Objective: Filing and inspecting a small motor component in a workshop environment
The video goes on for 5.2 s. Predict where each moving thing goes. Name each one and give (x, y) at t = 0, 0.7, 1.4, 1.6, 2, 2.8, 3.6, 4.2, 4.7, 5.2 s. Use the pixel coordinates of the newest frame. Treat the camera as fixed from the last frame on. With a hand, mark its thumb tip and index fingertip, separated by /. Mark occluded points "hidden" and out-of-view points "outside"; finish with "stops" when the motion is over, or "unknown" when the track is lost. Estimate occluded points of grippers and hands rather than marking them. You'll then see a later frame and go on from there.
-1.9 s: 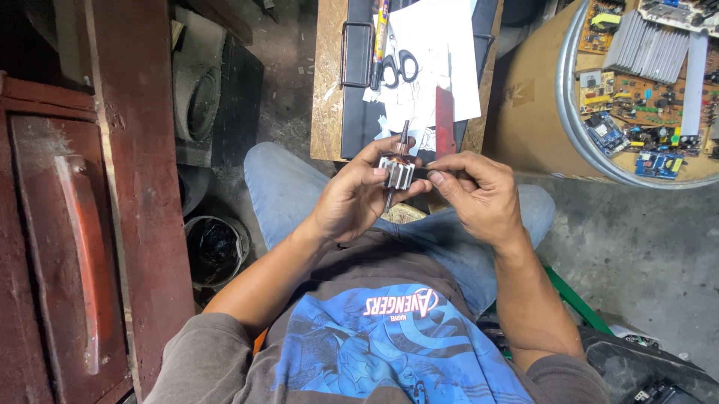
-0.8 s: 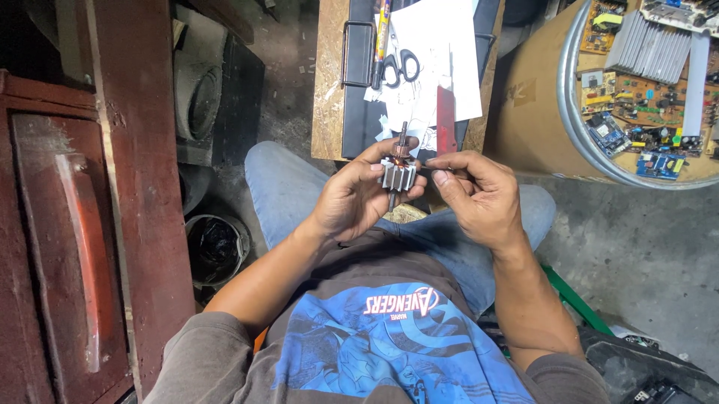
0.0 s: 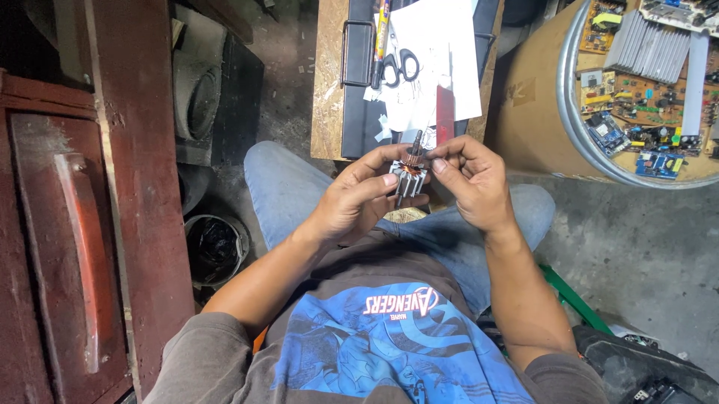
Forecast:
left hand: (394, 180)/(415, 150) (394, 175)/(413, 147) (392, 163)/(401, 135) (392, 161)/(399, 134) (391, 162)/(404, 138) (394, 160)/(412, 143) (396, 180)/(411, 152) (394, 171)/(403, 154) (391, 165)/(397, 156) (391, 166)/(398, 159)
right hand: (434, 158)/(431, 149) (410, 154)/(413, 150) (393, 187)/(420, 154) (390, 186)/(418, 155) (392, 179)/(422, 158) (395, 175)/(429, 162) (407, 190)/(428, 163) (416, 193)/(424, 163) (421, 193)/(423, 163) (425, 189)/(425, 163)

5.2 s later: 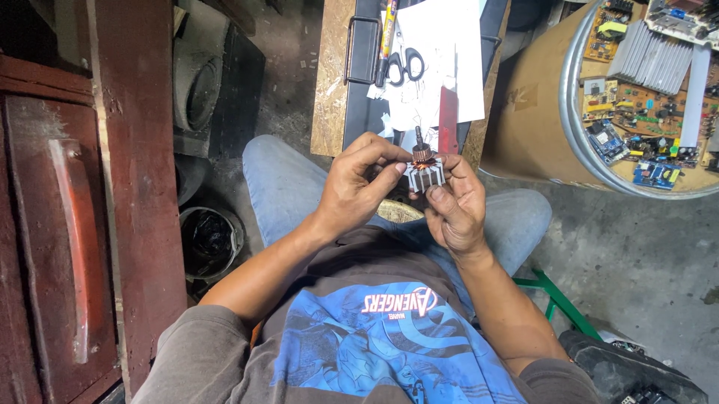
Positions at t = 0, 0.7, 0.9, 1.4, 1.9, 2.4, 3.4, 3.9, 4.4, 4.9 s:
small motor armature with copper windings: (424, 173) (424, 170) (424, 171) (425, 170) (429, 162) (436, 154) (410, 162) (400, 162) (405, 166) (406, 173)
left hand: (401, 163)/(409, 157) (400, 161)/(408, 155) (398, 162)/(406, 156) (400, 164)/(407, 160) (409, 176)/(414, 169) (409, 233)/(420, 217) (410, 183)/(412, 138) (405, 175)/(404, 134) (403, 177)/(407, 141) (399, 181)/(412, 146)
right hand: (433, 188)/(434, 162) (428, 184)/(435, 162) (425, 186)/(435, 162) (423, 184)/(438, 159) (427, 177)/(446, 157) (437, 168)/(441, 150) (418, 181)/(422, 156) (432, 182)/(425, 172) (439, 177)/(434, 173) (444, 174)/(437, 170)

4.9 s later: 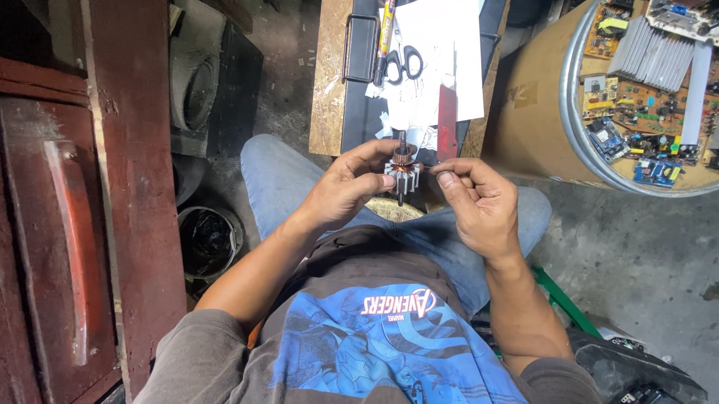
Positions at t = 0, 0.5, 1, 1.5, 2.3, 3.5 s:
small motor armature with copper windings: (402, 174) (402, 178) (401, 172) (397, 176) (391, 172) (382, 173)
left hand: (396, 182)/(408, 146) (388, 179)/(414, 153) (394, 184)/(406, 149) (387, 170)/(406, 152) (386, 170)/(403, 148) (381, 169)/(394, 154)
right hand: (440, 174)/(434, 171) (446, 173)/(438, 170) (451, 171)/(443, 166) (441, 173)/(434, 171) (433, 175)/(425, 172) (422, 182)/(414, 177)

